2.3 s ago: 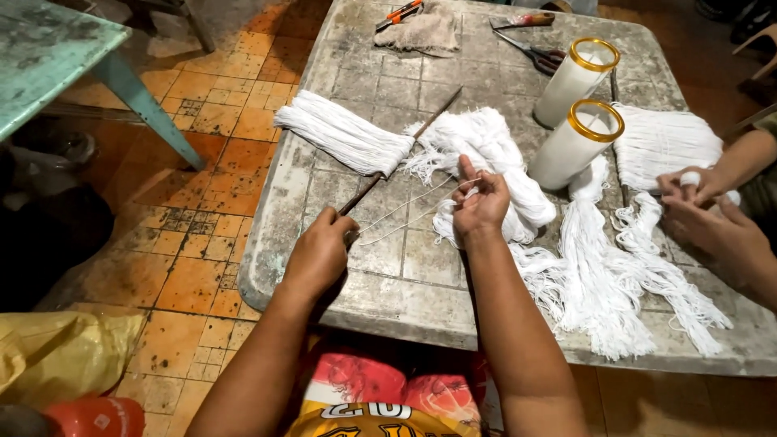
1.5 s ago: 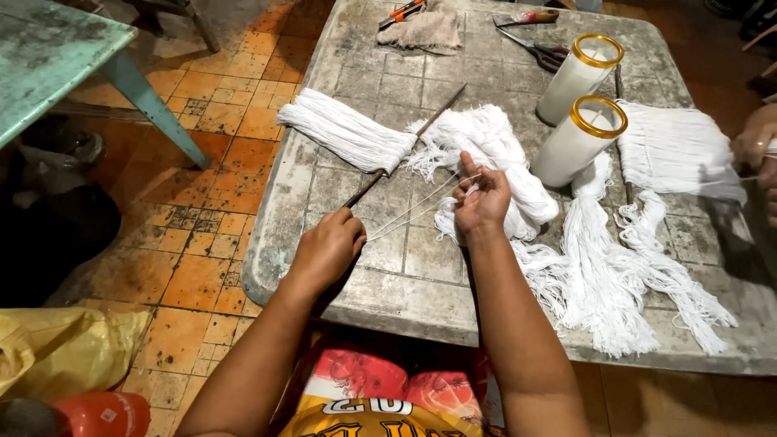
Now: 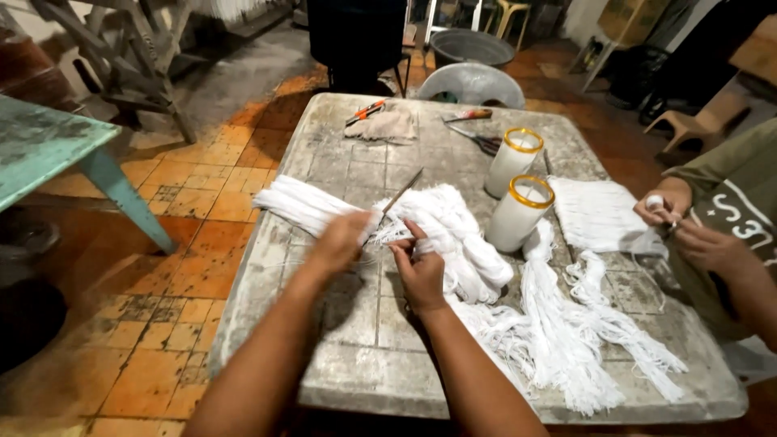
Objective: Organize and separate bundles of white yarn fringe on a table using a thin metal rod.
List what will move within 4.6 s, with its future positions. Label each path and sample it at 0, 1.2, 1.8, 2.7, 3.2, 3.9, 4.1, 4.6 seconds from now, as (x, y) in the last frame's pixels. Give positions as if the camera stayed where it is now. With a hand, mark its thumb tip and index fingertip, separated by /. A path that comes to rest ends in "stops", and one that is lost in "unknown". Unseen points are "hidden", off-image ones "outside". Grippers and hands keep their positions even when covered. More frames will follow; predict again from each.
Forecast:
bunch of looped white yarn: (444, 274) (450, 286) (447, 272) (419, 280) (442, 274) (447, 288) (468, 275) (468, 277)
single white yarn strand: (379, 246) (408, 268) (403, 243) (415, 238) (402, 245) (432, 250) hidden hidden
left hand: (362, 231)/(377, 225) (413, 268)/(415, 259) (403, 245)/(400, 242) (410, 240)/(406, 233) (404, 239)/(403, 235) (396, 251)/(396, 249) (382, 225)/(383, 221) (416, 292)/(411, 287)
right hand: (392, 246)/(406, 217) (406, 255)/(392, 243) (410, 241)/(408, 243) (433, 230)/(426, 230) (387, 277)/(388, 267) (503, 235)/(505, 225) (559, 247)/(598, 254) (426, 237)/(445, 215)

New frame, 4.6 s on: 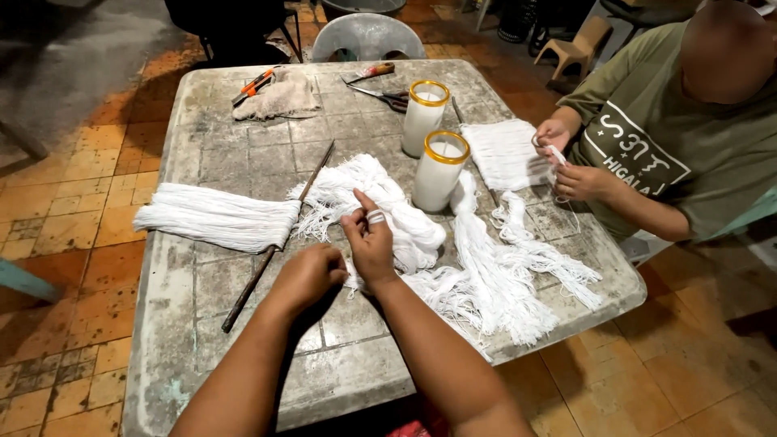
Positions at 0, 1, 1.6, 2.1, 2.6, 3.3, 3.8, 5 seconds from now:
bunch of looped white yarn: (395, 249) (362, 268) (361, 262) (379, 249) (347, 269) (358, 253) (359, 254) (343, 266)
single white yarn strand: hidden hidden (341, 263) (314, 232) (239, 228) (211, 325) (219, 319) (278, 277)
left hand: (346, 278)/(340, 273) (345, 287)/(341, 283) (334, 253)/(331, 250) (304, 218)/(304, 219) (135, 209)/(86, 217) (289, 264)/(296, 254) (296, 264)/(300, 254) (206, 341)/(205, 333)
right hand: (341, 218)/(356, 190) (375, 202)/(373, 187) (359, 206)/(353, 194) (314, 236)/(316, 232) (328, 210)/(323, 212) (291, 276)/(287, 264) (292, 273)/(286, 265) (341, 204)/(340, 207)

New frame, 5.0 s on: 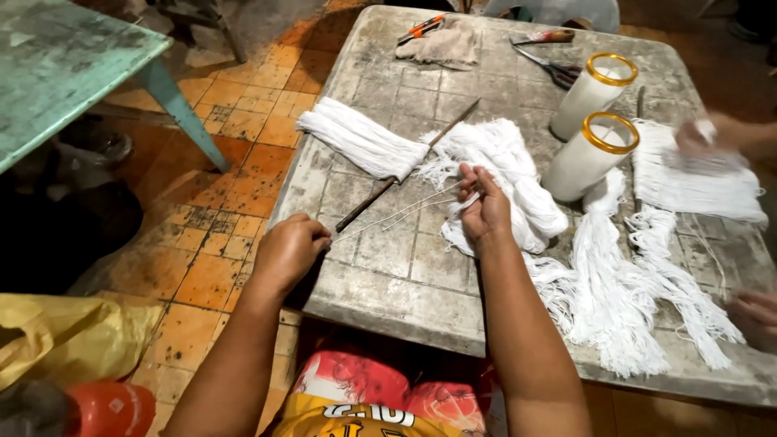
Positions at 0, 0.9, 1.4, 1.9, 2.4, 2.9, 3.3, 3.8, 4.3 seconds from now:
bunch of looped white yarn: (456, 228) (457, 230) (457, 229) (457, 229) (458, 228) (489, 215) stops
single white yarn strand: (398, 215) (417, 204) (416, 203) (418, 205) (387, 177) (443, 172) (440, 176) (445, 172) (448, 203)
left hand: (328, 244)/(328, 237) (383, 223)/(377, 224) (382, 227)/(379, 228) (389, 231)/(380, 228) (314, 176)/(305, 174) (444, 161)/(449, 164) (453, 175)/(456, 167) (453, 173)/(451, 171) (458, 199)/(460, 189)
right hand: (478, 167)/(475, 170) (478, 168)/(476, 170) (478, 168)/(474, 169) (478, 169)/(475, 169) (485, 164)/(478, 168) (439, 179)/(444, 175) (445, 175)/(445, 176) (454, 170)/(456, 170) (449, 178)/(440, 172)

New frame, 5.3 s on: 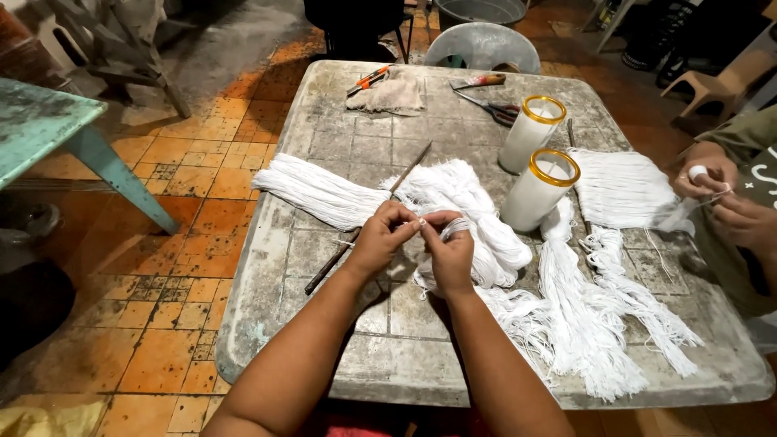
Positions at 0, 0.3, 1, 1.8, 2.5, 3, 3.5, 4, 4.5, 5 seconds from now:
bunch of looped white yarn: (430, 267) (428, 267) (425, 266) (453, 250) (451, 276) (439, 277) (443, 272) (437, 272) (465, 260) (465, 259)
single white yarn strand: (421, 222) (421, 223) (422, 218) (444, 242) hidden hidden hidden hidden hidden hidden
single white yarn strand: hidden hidden hidden hidden hidden hidden (419, 258) (351, 201) (399, 231) (401, 239)
left hand: (420, 224)/(419, 219) (418, 225)/(415, 220) (416, 223)/(415, 217) (439, 255)/(441, 255) (415, 247)/(416, 240) (428, 284)/(415, 280) (399, 249)/(399, 256) (230, 157)/(232, 164) (400, 221)/(399, 226) (407, 224)/(408, 225)
right hand: (420, 220)/(427, 216) (427, 223)/(425, 222) (443, 217)/(435, 216) (420, 241)/(482, 193) (486, 212)/(500, 194) (444, 221)/(457, 202) (445, 218)/(455, 200) (441, 218)/(450, 200) (412, 231)/(405, 227) (399, 239)/(404, 236)

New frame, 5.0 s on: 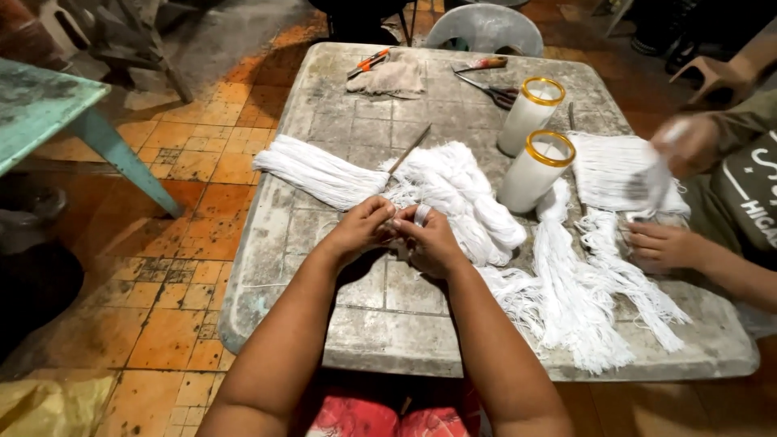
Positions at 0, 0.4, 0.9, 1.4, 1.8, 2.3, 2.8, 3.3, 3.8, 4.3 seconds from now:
bunch of looped white yarn: (454, 243) (425, 259) (430, 256) (433, 257) (432, 255) (430, 254) (430, 257) (430, 256) (436, 252) (459, 237)
single white yarn strand: (391, 223) (406, 219) (394, 236) (378, 260) (380, 254) (380, 250) (374, 252) (384, 248) (370, 208) (407, 197)
left hand: (397, 208)/(398, 209) (392, 216)/(400, 218) (367, 247)/(359, 256) (319, 283)/(319, 279) (340, 293)/(334, 291) (338, 275)/(331, 276) (325, 270)/(318, 274) (343, 272)/(340, 273) (288, 219)/(280, 218) (409, 187)/(416, 187)
right hand: (389, 223)/(394, 220) (422, 203)/(423, 207) (438, 201)/(433, 201) (444, 200)/(441, 205) (446, 197)/(443, 203) (442, 197)/(439, 202) (441, 197)/(439, 203) (441, 197)/(439, 204) (461, 188)/(458, 192) (406, 211)/(425, 201)

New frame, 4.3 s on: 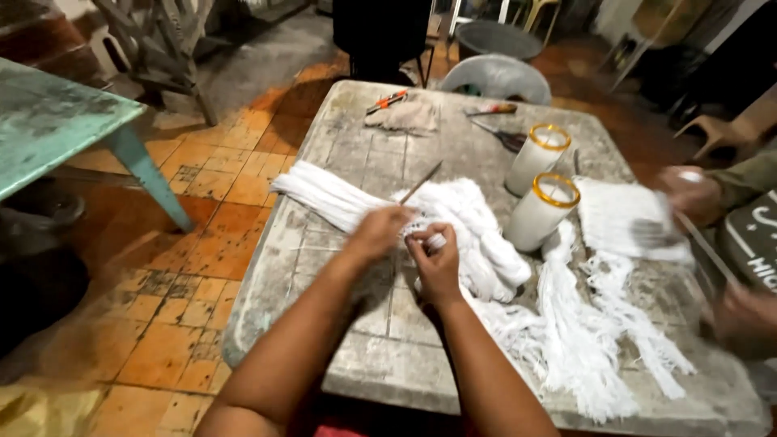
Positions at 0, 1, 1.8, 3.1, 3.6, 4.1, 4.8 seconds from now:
bunch of looped white yarn: (459, 269) (460, 277) (429, 284) (432, 281) (446, 284) stops
single white yarn strand: (410, 226) (417, 248) (428, 239) (433, 234) (445, 249) hidden hidden
left hand: (413, 216)/(420, 217) (430, 252)/(430, 246) (427, 243)/(423, 238) (429, 231)/(430, 226) (435, 254)/(434, 255) (424, 256)/(422, 249) (337, 178)/(341, 186)
right hand: (409, 240)/(427, 231) (421, 242)/(413, 232) (433, 233)/(430, 235) (451, 229)/(445, 228) (459, 233)/(499, 206) (493, 233)/(495, 215) (467, 222)/(470, 212)

